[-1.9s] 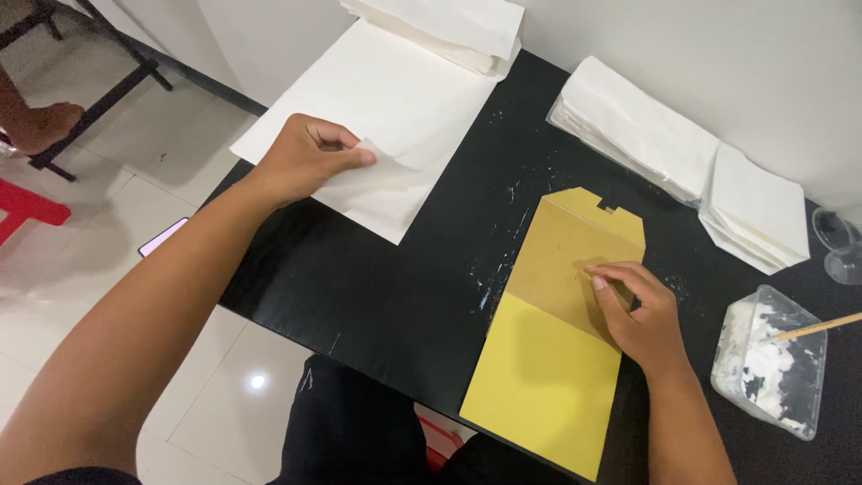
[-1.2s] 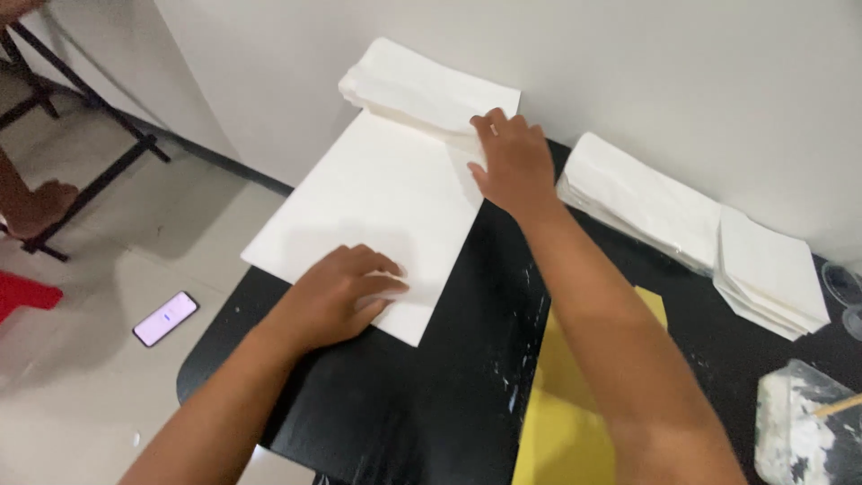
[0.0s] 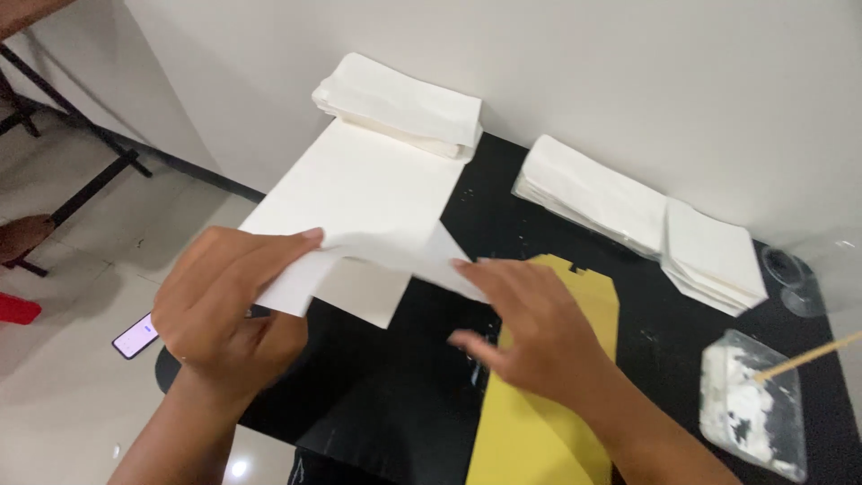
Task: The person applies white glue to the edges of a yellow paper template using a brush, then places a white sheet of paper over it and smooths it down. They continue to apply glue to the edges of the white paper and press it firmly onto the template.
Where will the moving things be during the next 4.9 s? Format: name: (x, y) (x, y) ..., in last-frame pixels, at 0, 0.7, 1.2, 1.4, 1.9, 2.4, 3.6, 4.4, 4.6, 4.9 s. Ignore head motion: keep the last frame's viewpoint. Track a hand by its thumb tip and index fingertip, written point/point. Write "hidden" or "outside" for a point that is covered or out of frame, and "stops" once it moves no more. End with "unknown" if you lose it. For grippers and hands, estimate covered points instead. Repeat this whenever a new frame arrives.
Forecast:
white paper sheet: (377, 249) (619, 332) (579, 320) (612, 307) (717, 278) (679, 266) (601, 329) (572, 256) stops
yellow cardboard template: (545, 404) (545, 404) (545, 404) (545, 404) (549, 396) (549, 371) (521, 358) (534, 383) (542, 385) (542, 385)
left hand: (264, 274)/(309, 241) (531, 200)/(531, 194) (510, 264)/(495, 220) (501, 234)/(502, 209) (551, 283)/(544, 261) (535, 245)/(546, 235) (513, 222)/(510, 221) (546, 275)/(534, 269) stops
right hand: (459, 345)/(460, 268) (800, 334)/(786, 319) (669, 336)/(676, 334) (704, 336)/(709, 328) (808, 347)/(791, 333) (753, 334)/(753, 327) (625, 340)/(641, 314) (645, 333)/(653, 311) (642, 333)/(646, 311) (637, 336)/(645, 313)

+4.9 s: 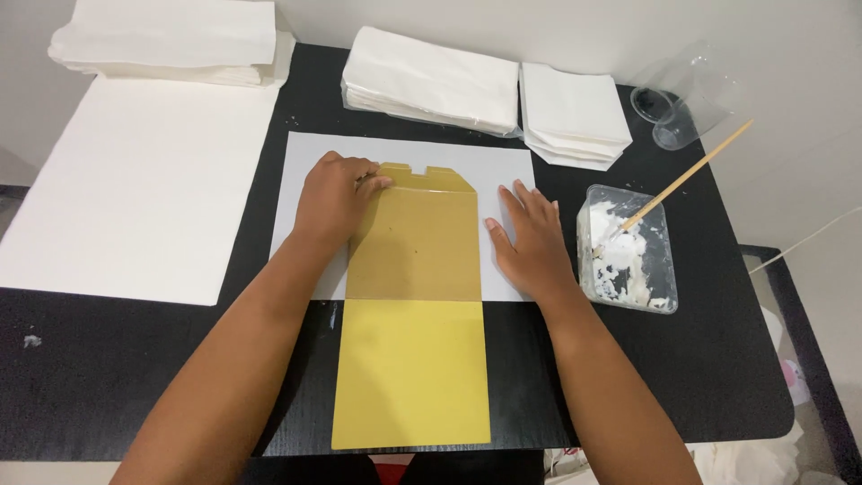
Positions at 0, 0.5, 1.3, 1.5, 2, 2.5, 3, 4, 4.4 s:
white paper sheet: (407, 152) (409, 152) (407, 153) (404, 151) (406, 153) (399, 153) (403, 153) (339, 182) (337, 174)
left hand: (386, 183)/(376, 176) (390, 183)/(379, 175) (388, 185)/(378, 173) (387, 185)/(378, 174) (387, 188)/(378, 170) (439, 250)/(428, 196) (438, 250)/(429, 194) (438, 246)/(425, 196) (407, 205)/(414, 185)
right hand: (489, 219)/(500, 192) (486, 221)/(502, 194) (471, 234)/(499, 193) (472, 235)/(499, 192) (472, 234)/(500, 192) (481, 221)/(507, 187) (495, 219)/(513, 193) (447, 221)/(434, 168) (420, 235)/(416, 181)

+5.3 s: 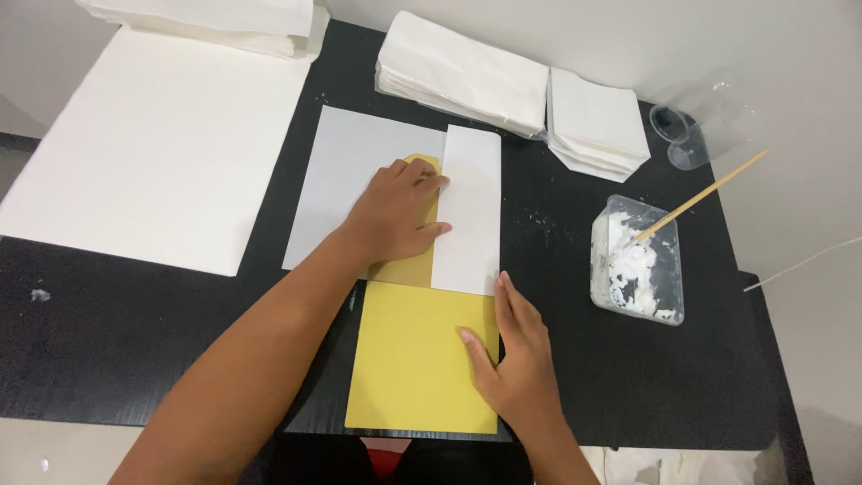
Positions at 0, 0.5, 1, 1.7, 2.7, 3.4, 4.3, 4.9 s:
white paper sheet: (377, 155) (375, 179) (382, 201) (389, 213) (386, 211) (387, 215) (452, 237) (455, 236)
yellow cardboard template: (428, 291) (429, 310) (435, 318) (443, 336) (445, 338) (444, 347) stops
left hand: (448, 228)/(446, 182) (481, 257)/(502, 229) (513, 256)/(518, 206) (512, 303)/(528, 260) (466, 320)/(474, 277) (378, 217)/(348, 162) (401, 201)/(392, 195) (467, 234)/(465, 193)
right hand: (467, 337)/(499, 280) (467, 334)/(490, 286) (479, 365)/(503, 313) (488, 373)/(509, 322) (493, 300)/(488, 291) (461, 214)/(456, 184) (462, 219)/(459, 187) (466, 221)/(461, 191)

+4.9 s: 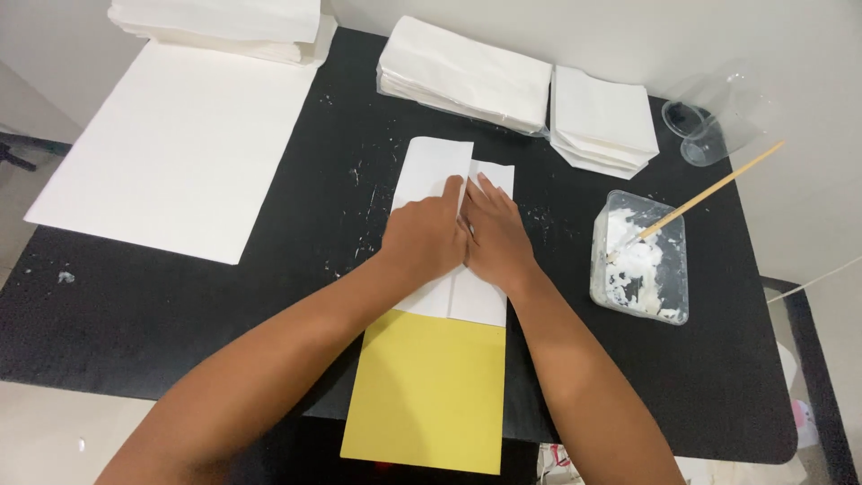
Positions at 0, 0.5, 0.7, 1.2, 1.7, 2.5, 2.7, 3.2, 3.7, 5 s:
white paper sheet: (444, 229) (449, 231) (450, 236) (446, 237) (458, 231) (438, 233) (446, 237) (482, 248) (484, 245) (468, 236)
yellow cardboard template: (434, 344) (434, 344) (434, 344) (434, 344) (434, 344) (434, 344) (436, 347) (462, 358) (466, 354) (470, 341)
left hand: (455, 227)/(455, 187) (450, 240)/(451, 211) (454, 258)/(457, 229) (458, 257)/(456, 213) (447, 257)/(440, 213) (454, 263)/(453, 210) (462, 265)/(461, 210) (503, 282)/(498, 222) (501, 271)/(497, 220) (449, 272)/(455, 221)
right hand: (454, 214)/(453, 186) (463, 209)/(456, 174) (469, 204)/(475, 161) (456, 207)/(462, 179) (379, 198)/(393, 179) (432, 354)/(427, 320) (410, 476)/(412, 398) (467, 473)/(468, 400) (495, 353)/(507, 307) (497, 354)/(507, 311)

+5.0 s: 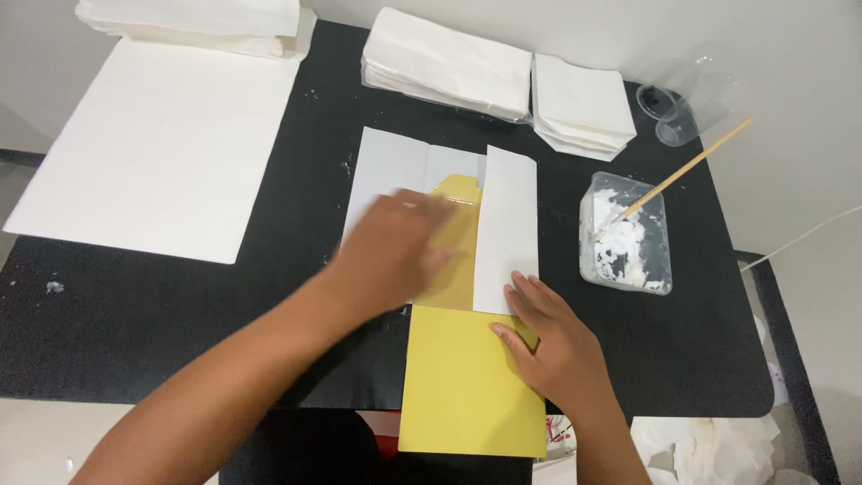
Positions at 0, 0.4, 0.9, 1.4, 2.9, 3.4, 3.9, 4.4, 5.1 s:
wooden glue brush: (684, 170) (684, 170) (680, 178) (806, 151) (778, 162) (792, 182) (788, 180) (788, 185) (784, 188)
left hand: (450, 257)/(454, 207) (491, 287)/(492, 258) stops
right hand: (500, 333)/(506, 292) (508, 295)/(511, 280) (690, 167)/(693, 177) (760, 163)/(748, 161) (720, 180)/(732, 160) (733, 182)/(738, 170) (731, 187)/(738, 176) (741, 183)/(755, 178) (735, 192)/(751, 176)

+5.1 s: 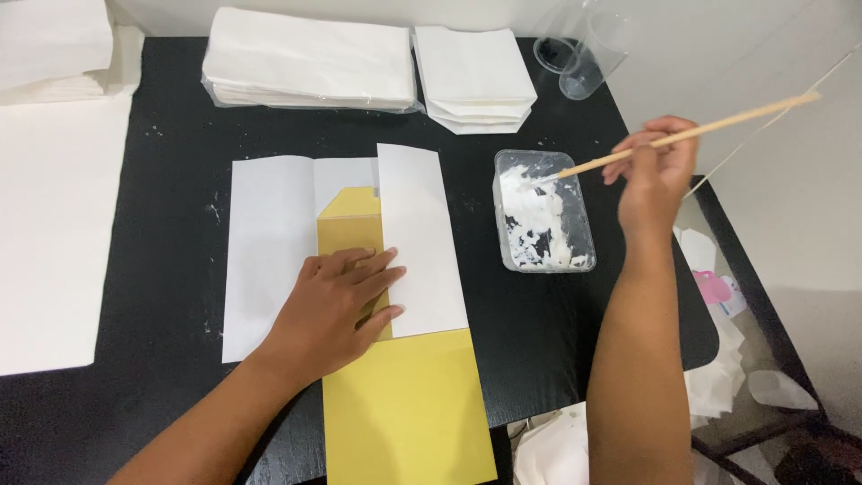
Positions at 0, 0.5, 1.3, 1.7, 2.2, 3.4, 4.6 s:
white paper sheet: (357, 247) (361, 251) (326, 253) (304, 227) hidden hidden (319, 234)
wooden glue brush: (677, 137) (693, 136) (602, 147) (323, 207) (328, 259) (332, 282) (294, 238)
left hand: (400, 307)/(398, 276) (401, 310)/(406, 261) (405, 276)/(374, 213) (396, 281)/(373, 222) unknown
right hand: (636, 147)/(647, 127) (643, 144)/(650, 129) (603, 137)/(624, 121) (250, 247)/(269, 215) (263, 287)/(274, 266) (266, 312)/(270, 296) (244, 277)/(242, 248)

